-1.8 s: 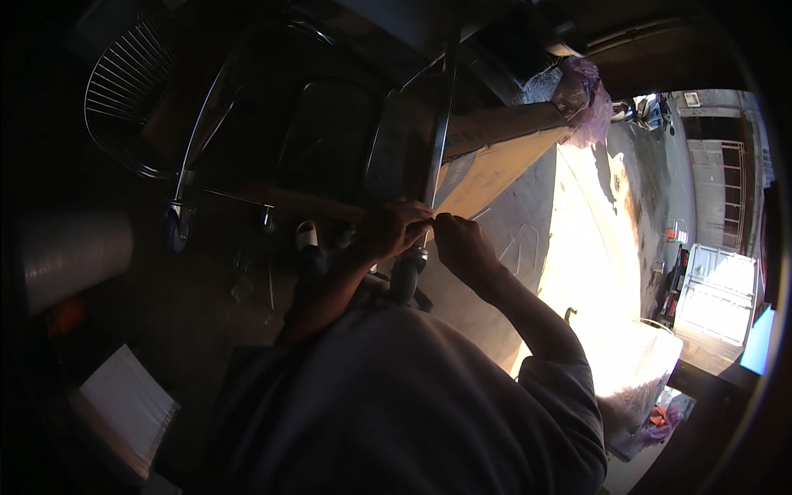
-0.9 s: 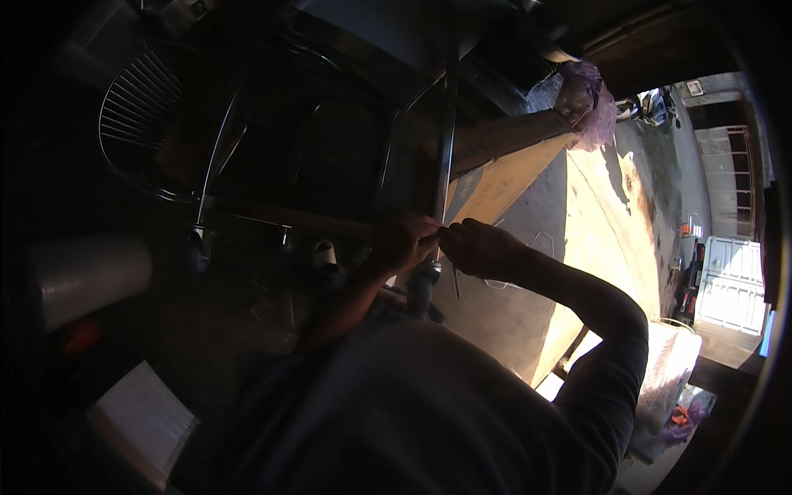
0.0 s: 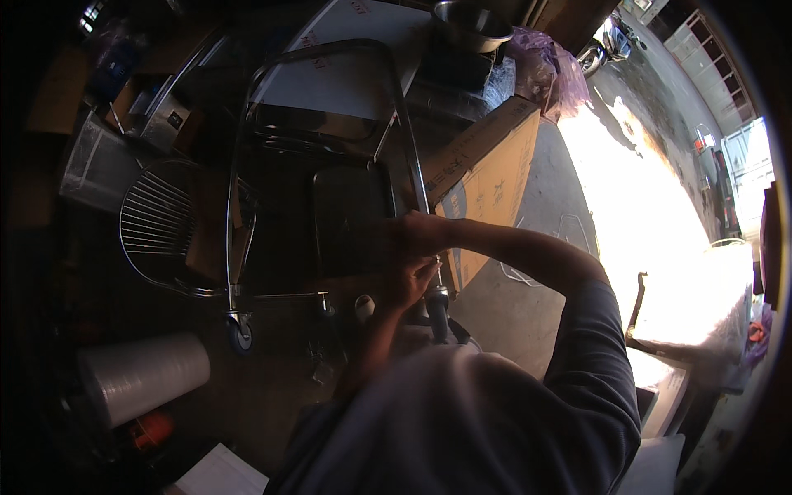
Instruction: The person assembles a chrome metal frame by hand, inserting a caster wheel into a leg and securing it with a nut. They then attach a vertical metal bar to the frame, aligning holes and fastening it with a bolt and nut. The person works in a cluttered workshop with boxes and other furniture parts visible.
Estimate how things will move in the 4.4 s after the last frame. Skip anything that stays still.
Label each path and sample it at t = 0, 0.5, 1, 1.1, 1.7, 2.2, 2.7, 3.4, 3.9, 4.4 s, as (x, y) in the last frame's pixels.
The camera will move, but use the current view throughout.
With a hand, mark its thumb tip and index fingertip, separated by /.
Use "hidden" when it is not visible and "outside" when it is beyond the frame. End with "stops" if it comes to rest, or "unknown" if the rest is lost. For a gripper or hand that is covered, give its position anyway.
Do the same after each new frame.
small thin metal wrench: (458, 263) (455, 246) (439, 283) (432, 282) (430, 239) (448, 286) (451, 283) (455, 279) (457, 266) (459, 253)
left hand: (435, 266)/(433, 260) (436, 263)/(434, 257) (434, 265)/(434, 258) (434, 264)/(434, 258) (435, 264)/(434, 256) (435, 266)/(434, 258) (428, 271)/(421, 246) (435, 266)/(435, 258) stops
right hand: (397, 254)/(385, 240) (475, 240)/(473, 232) (447, 327)/(440, 315) (438, 327)/(427, 314) (415, 208)/(417, 209) (463, 322)/(464, 315) (389, 255)/(380, 246) (470, 309)/(477, 303) (396, 278)/(387, 270) (478, 247)/(484, 254)

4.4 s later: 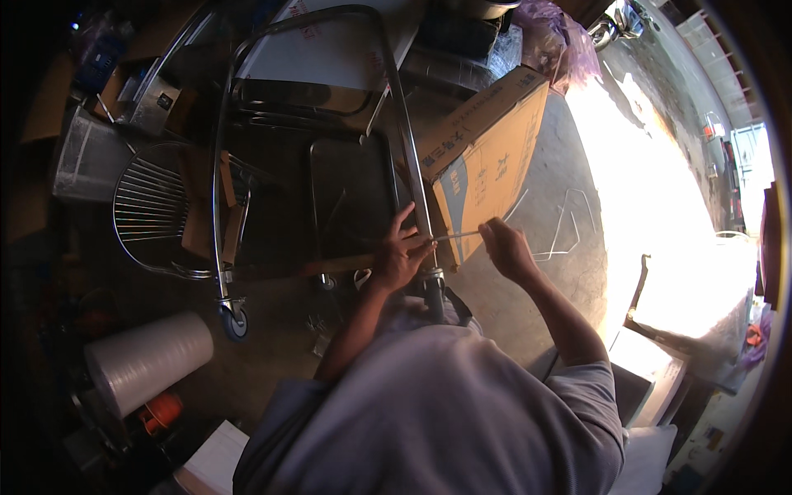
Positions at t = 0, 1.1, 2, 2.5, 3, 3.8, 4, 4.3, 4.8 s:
small thin metal wrench: (458, 235) (454, 237) (457, 242) (458, 244) (452, 253) (443, 266) (420, 261) (391, 243) hidden
left hand: (432, 245)/(432, 237) (431, 246)/(429, 240) (430, 251)/(429, 238) (431, 246)/(431, 241) (424, 236)/(423, 222) (431, 249)/(430, 239) (428, 249)/(424, 242) (431, 247)/(424, 240) (441, 253)/(434, 251)
right hand: (478, 230)/(484, 236) (479, 239)/(486, 245) (379, 223)/(377, 214) (480, 256)/(488, 255) (379, 261)/(380, 251) (458, 298)/(466, 296) (425, 300)/(427, 293) (379, 206)/(387, 201) (439, 190)/(439, 199)

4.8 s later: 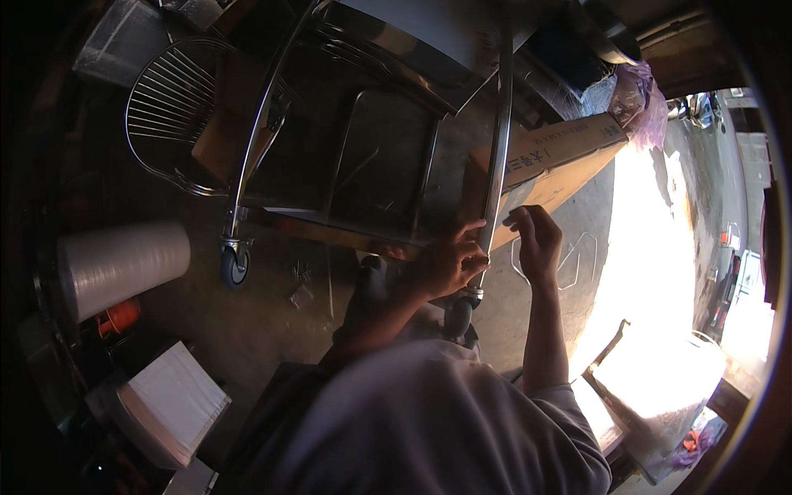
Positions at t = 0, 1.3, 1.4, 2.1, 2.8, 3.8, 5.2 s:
left hand: (485, 267)/(480, 262) (271, 318)/(274, 318) (265, 310)/(267, 309) (244, 280)/(229, 264) (235, 279)/(216, 270) (238, 307)/(235, 296) (482, 260)/(480, 245)
right hand: (518, 210)/(510, 216) (392, 366)/(382, 349) (382, 361)/(375, 345) (306, 205)/(312, 208) (368, 181)/(376, 179) (275, 330)/(281, 325) (494, 265)/(497, 257)

